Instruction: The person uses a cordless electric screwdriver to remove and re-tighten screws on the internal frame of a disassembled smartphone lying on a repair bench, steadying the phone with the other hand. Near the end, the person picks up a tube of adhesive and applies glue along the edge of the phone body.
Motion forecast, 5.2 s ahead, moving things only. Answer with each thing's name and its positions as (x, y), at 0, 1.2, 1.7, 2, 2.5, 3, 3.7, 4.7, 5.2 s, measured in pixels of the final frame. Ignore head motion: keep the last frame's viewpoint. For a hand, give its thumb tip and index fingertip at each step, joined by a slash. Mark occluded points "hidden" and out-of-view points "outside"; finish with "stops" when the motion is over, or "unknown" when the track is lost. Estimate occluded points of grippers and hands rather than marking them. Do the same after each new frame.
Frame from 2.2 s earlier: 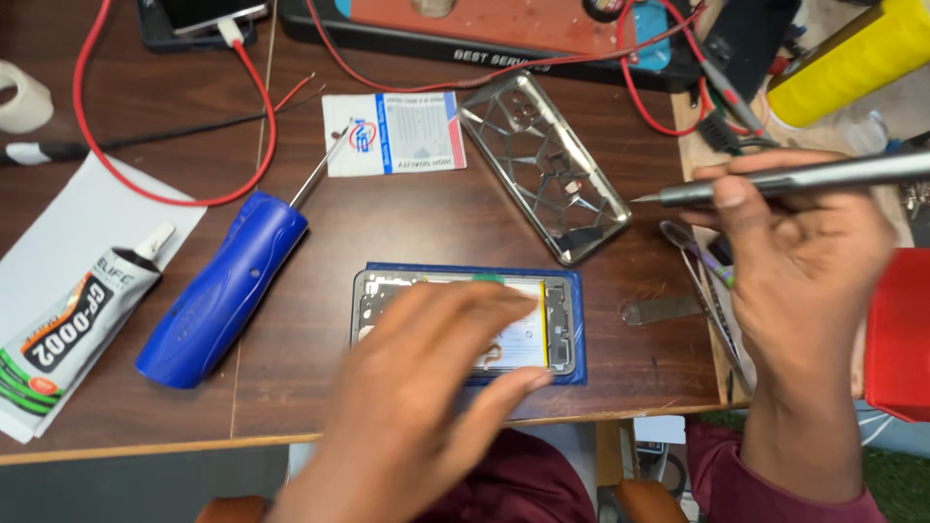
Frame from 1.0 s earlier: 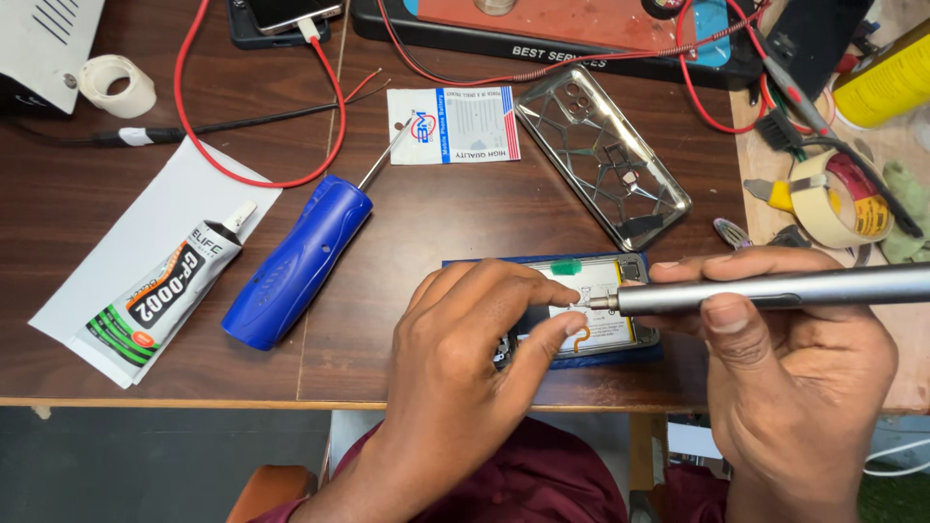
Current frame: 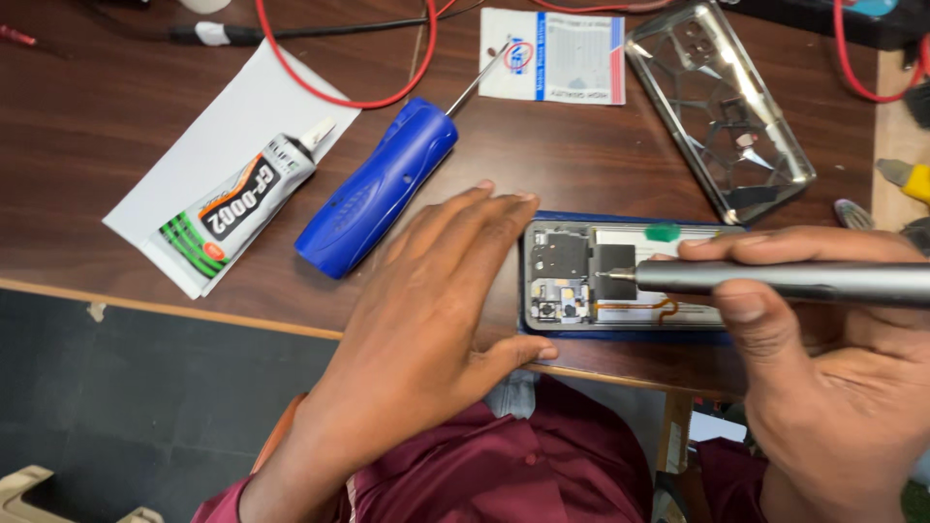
grey pen-shaped electric screwdriver: (799, 282) (759, 250) (735, 247) (728, 230) (722, 164) (754, 135) (749, 143) outside outside
left hand: (554, 345)/(528, 197) (548, 353)/(533, 212) (551, 364)/(539, 218) (549, 358)/(536, 211) (550, 340)/(530, 204) (548, 341)/(532, 207) (549, 343)/(533, 208) (529, 361)/(513, 231) (531, 319)/(524, 235)
right hand: (726, 271)/(760, 255) (703, 236)/(739, 233) (672, 238)/(705, 227) (637, 248)/(660, 204) (612, 205)/(631, 168) (603, 209)/(621, 176) (598, 206)/(621, 171) (824, 171)/(837, 148) (880, 173)/(879, 153)

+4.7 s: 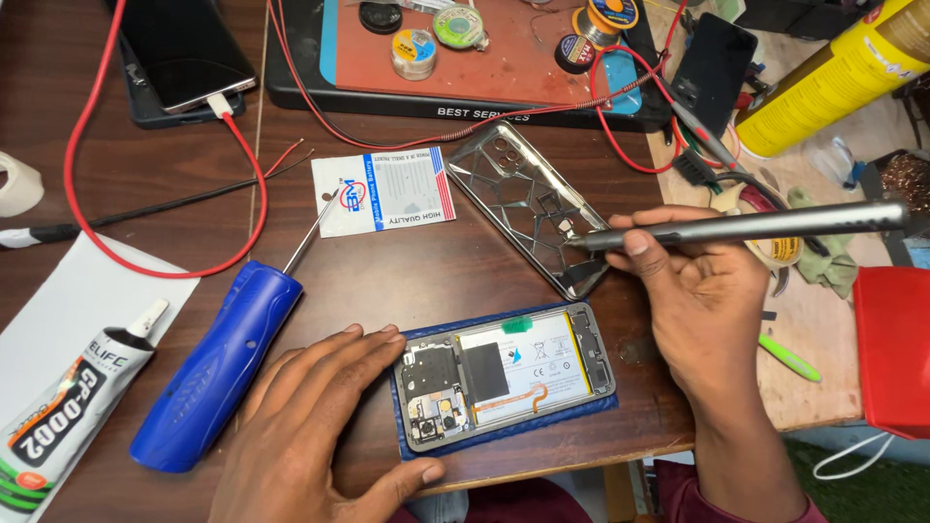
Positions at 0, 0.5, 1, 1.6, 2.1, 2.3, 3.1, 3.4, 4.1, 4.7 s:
grey pen-shaped electric screwdriver: (756, 227) (751, 234) (644, 321) (636, 324) (632, 334) (630, 333) (638, 385) (629, 420) (637, 410) (638, 409)
left hand: (435, 471)/(390, 345) (418, 436)/(391, 355) (455, 393)/(457, 364) (460, 398)/(454, 383) (459, 396)/(450, 386) (462, 398)/(445, 390) (417, 395)/(411, 381) (454, 413)/(450, 394) (469, 418)/(464, 398) (463, 426)/(453, 416)
right hand: (632, 235)/(637, 215) (664, 235)/(661, 218) (620, 330)/(597, 308) (612, 332)/(591, 309) (599, 339)/(589, 320) (590, 343)/(583, 323) (578, 378)/(600, 361) (590, 420)/(613, 391) (602, 412)/(622, 387) (601, 415)/(618, 395)

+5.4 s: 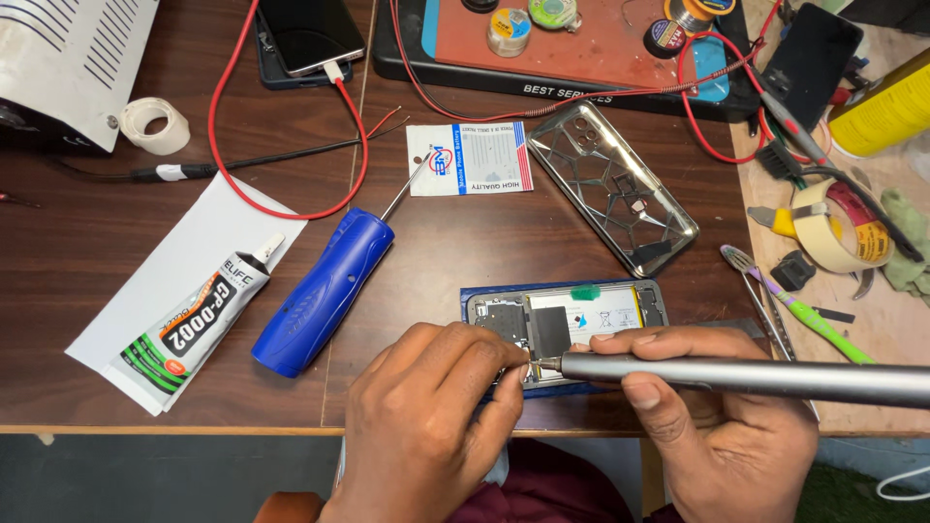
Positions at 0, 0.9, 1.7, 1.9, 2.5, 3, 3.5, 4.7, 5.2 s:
grey pen-shaped electric screwdriver: (748, 376) (714, 341) (694, 336) (693, 333) (690, 314) (689, 295) (682, 294) stops
left hand: (517, 377)/(512, 360) (477, 359)/(474, 350) stops
right hand: (631, 374)/(644, 352) (627, 342)/(642, 320) (620, 338)/(632, 325) (621, 338)/(629, 316) (634, 318)/(629, 301) (627, 303)/(624, 295) stops

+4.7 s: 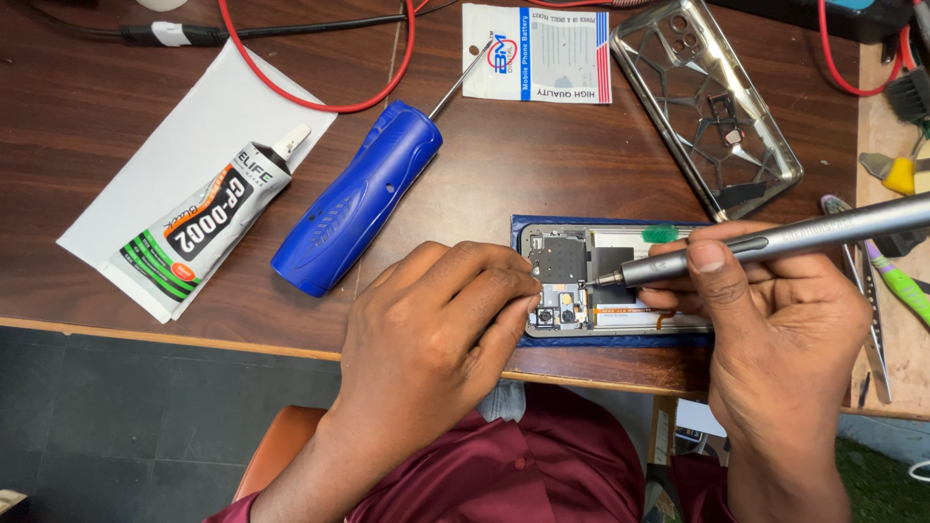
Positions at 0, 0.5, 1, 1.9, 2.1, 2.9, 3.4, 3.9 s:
grey pen-shaped electric screwdriver: (770, 244) (769, 248) (768, 263) (761, 251) (762, 250) (767, 257) (774, 252) (727, 283)
left hand: (526, 303)/(525, 293) (525, 303)/(523, 289) (525, 303)/(523, 293) (529, 294)/(523, 283) (517, 283)/(510, 275) (529, 290)/(513, 279) (523, 290)/(514, 275) (523, 296)/(498, 259)
right hand: (700, 243)/(697, 233) (698, 246)/(695, 236) (688, 256)/(693, 244) (640, 277)/(657, 250) (643, 277)/(660, 250) (641, 279)/(658, 251) (657, 269)/(681, 233) (638, 276)/(662, 251)

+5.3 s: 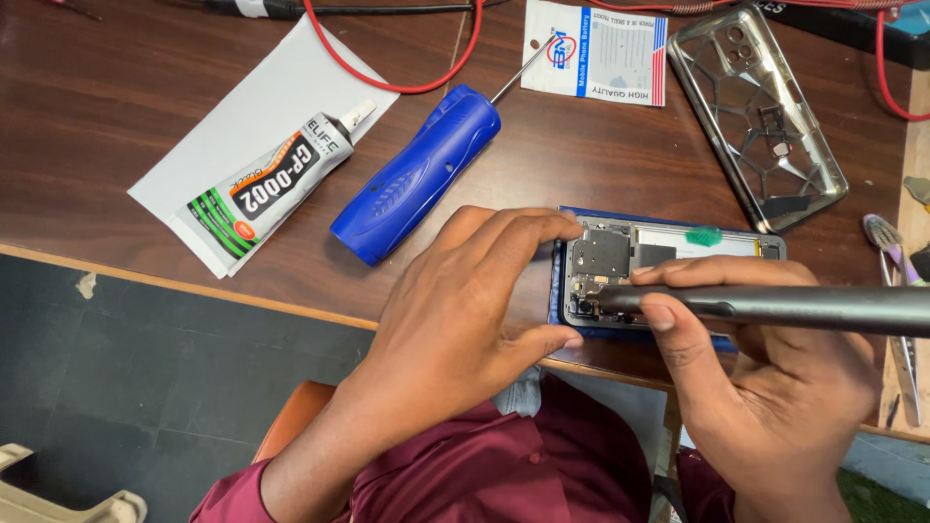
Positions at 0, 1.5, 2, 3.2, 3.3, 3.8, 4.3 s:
grey pen-shaped electric screwdriver: (770, 305) (771, 283) (770, 302) (755, 267) (755, 272) (758, 282) (765, 276)
left hand: (572, 345)/(567, 226) (577, 313)/(566, 298) (587, 345)/(572, 253) (572, 339)/(572, 210) stops
right hand: (660, 299)/(689, 274) (708, 275)/(711, 263) (691, 287)/(714, 270) (613, 292)/(637, 269) (617, 292)/(637, 269) (614, 296)/(639, 269) (612, 300)/(631, 269)

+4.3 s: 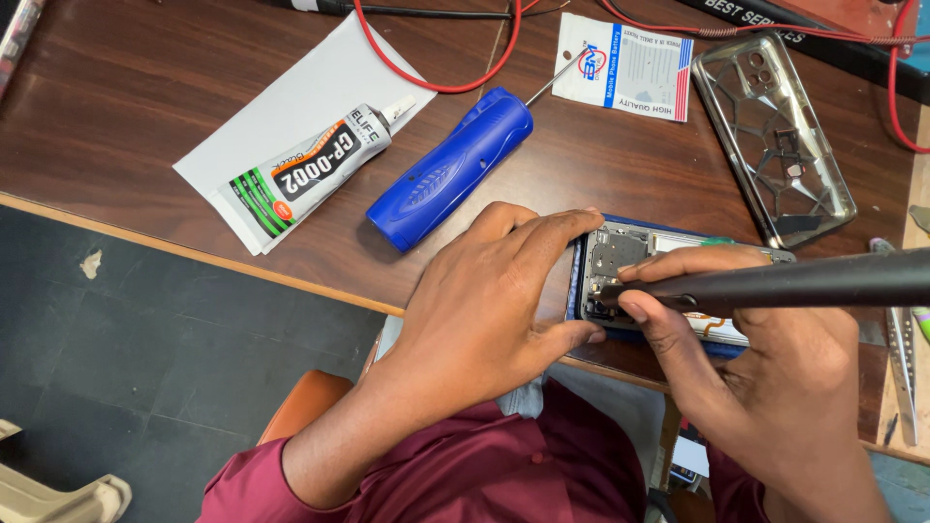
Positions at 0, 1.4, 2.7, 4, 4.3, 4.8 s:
grey pen-shaped electric screwdriver: (777, 286) outside (878, 285) (793, 280) (787, 280) (804, 218)
left hand: (582, 338)/(590, 216) (576, 301)/(563, 214) (669, 299)/(666, 280) (588, 344)/(587, 202) stops
right hand: (628, 303)/(649, 274) (824, 161)/(842, 140) (826, 286)/(780, 262) (678, 275)/(697, 249) (676, 278)/(695, 248) (636, 277)/(645, 247)

